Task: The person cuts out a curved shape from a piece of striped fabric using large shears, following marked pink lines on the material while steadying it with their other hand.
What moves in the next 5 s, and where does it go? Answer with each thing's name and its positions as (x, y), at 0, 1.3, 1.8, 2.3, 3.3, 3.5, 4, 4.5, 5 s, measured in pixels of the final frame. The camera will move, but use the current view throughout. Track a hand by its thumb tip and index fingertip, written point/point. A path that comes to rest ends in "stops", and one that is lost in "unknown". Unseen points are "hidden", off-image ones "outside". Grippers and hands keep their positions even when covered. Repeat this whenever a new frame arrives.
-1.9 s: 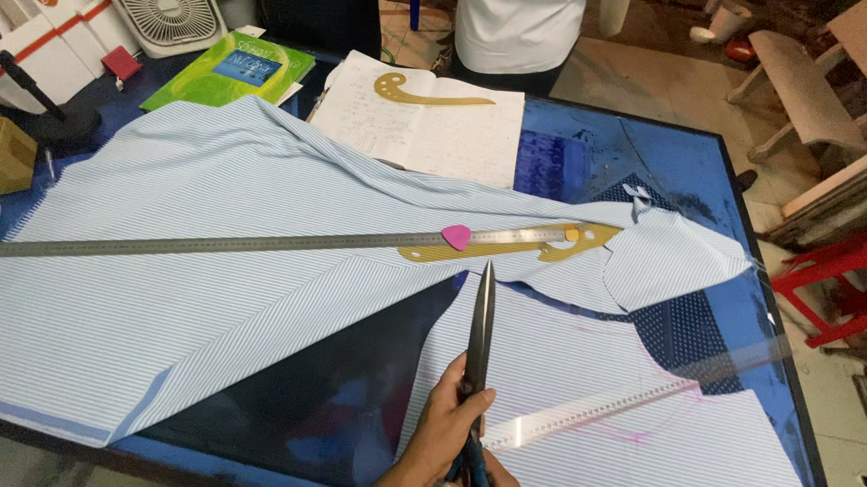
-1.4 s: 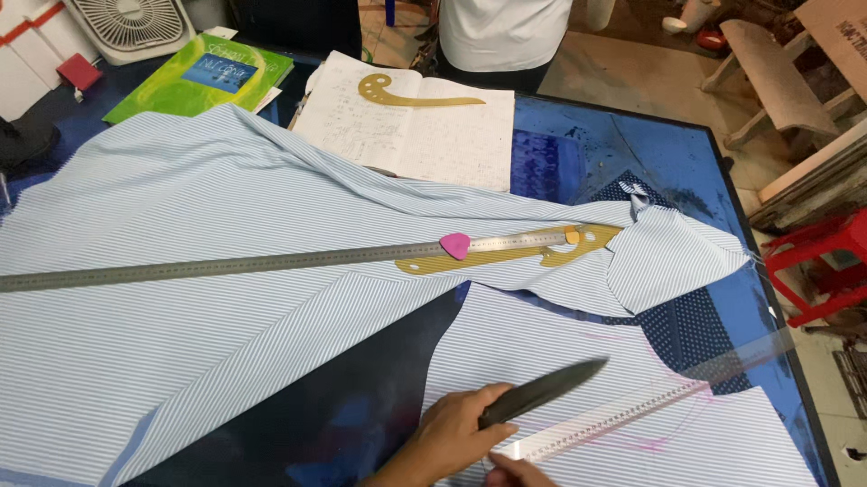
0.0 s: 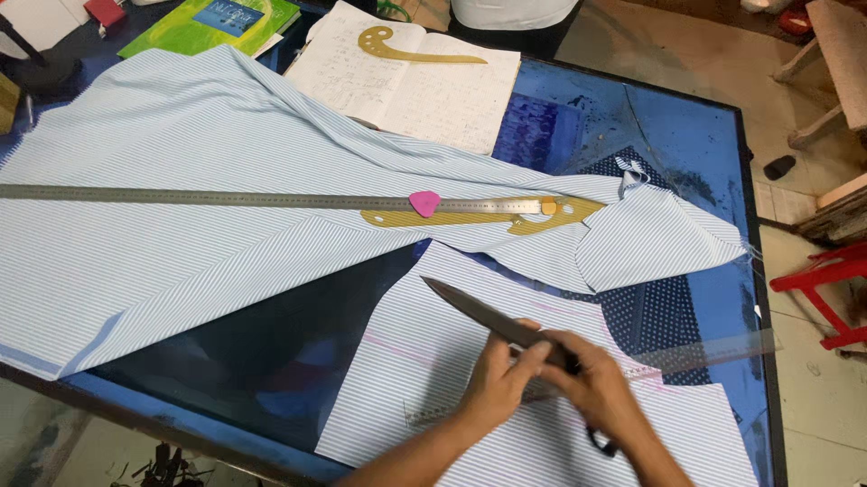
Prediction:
large black-handled shears: (528, 338) (593, 263) (592, 283) (592, 276) (600, 273) stops
clear plastic ruler: (603, 376) (603, 376) (603, 376) (603, 376) (603, 372) (605, 373) (598, 372) (550, 363) (549, 362)
cut striped fabric piece with pink markings: (528, 406) (528, 406) (519, 359) (523, 360) (536, 372) (536, 375) (535, 375) (487, 372) (478, 369)
large light blue striped fabric: (224, 183) (244, 174) stops
left hand: (539, 347)/(537, 326) (459, 234)/(443, 215) (489, 337)/(476, 297) (487, 338)/(476, 298) (370, 376)/(353, 364) (373, 374)/(367, 369) (365, 383)/(351, 351) (325, 364)/(305, 335) (424, 399)/(422, 362)
right hand: (535, 371)/(536, 336) (592, 276)/(597, 255) (594, 295)/(595, 271) (593, 288)/(600, 258) (525, 418)/(548, 368) (524, 417)/(548, 367) (522, 416)/(544, 366) (463, 399)/(492, 352) (480, 401)/(517, 358)

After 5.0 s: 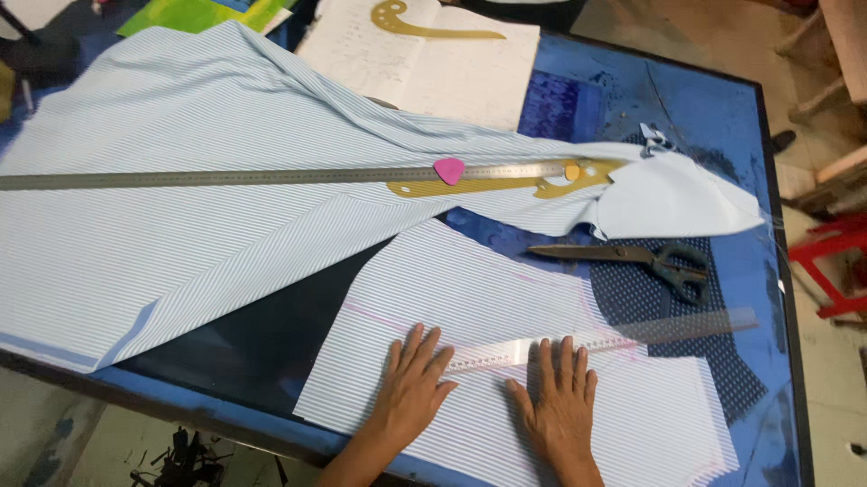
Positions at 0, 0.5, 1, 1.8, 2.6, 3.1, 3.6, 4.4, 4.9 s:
large black-handled shears: (626, 254) (626, 254) (626, 254) (626, 254) (626, 254) (626, 254) (626, 254) (622, 240) (627, 224)
clear plastic ruler: (576, 345) (562, 350) (566, 349) (580, 352) (569, 366) (558, 389) (573, 345) (530, 363) (530, 363)
large light blue striped fabric: (251, 160) (251, 160) (251, 160) (251, 160) (251, 160) (251, 160) (251, 160) (307, 148) (510, 172)
left hand: (455, 385)/(452, 348) (497, 377)/(492, 348) (508, 355)/(500, 340) (520, 358)/(512, 346) (504, 370)/(499, 355) (495, 370)/(493, 342) (365, 282)/(356, 293) (376, 180)/(373, 186) (452, 262)/(440, 257)
right hand: (510, 385)/(546, 342) (573, 405)/(592, 392) (678, 423)/(694, 422) (703, 418)/(723, 415) (649, 409)/(663, 410) (581, 405)/(587, 375) (577, 361)/(581, 332) (608, 249)/(623, 230) (537, 316)/(537, 306)

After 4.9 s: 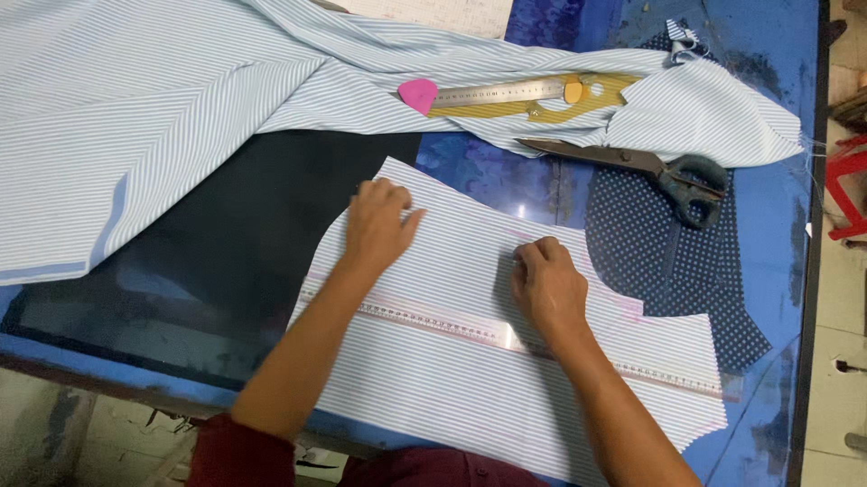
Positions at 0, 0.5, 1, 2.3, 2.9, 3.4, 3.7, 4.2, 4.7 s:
clear plastic ruler: (508, 335) (508, 335) (514, 339) (518, 329) (492, 336) (468, 329) (475, 335) (490, 340) (515, 371)
left hand: (421, 214)/(406, 210) (478, 273)/(476, 255) (516, 341)/(515, 321) (472, 304)/(469, 299) (471, 316)/(465, 315) (450, 309)/(442, 309) (460, 315)/(454, 313) (470, 323)/(462, 322) (507, 344)/(499, 338)
right hand: (518, 272)/(519, 261) (565, 311)/(571, 298) (621, 338)/(636, 336) (587, 387)/(595, 376) (587, 396)/(594, 392) (551, 393)/(563, 389) (584, 399)/(592, 394) (592, 400)/(600, 399) (594, 379)/(604, 366)

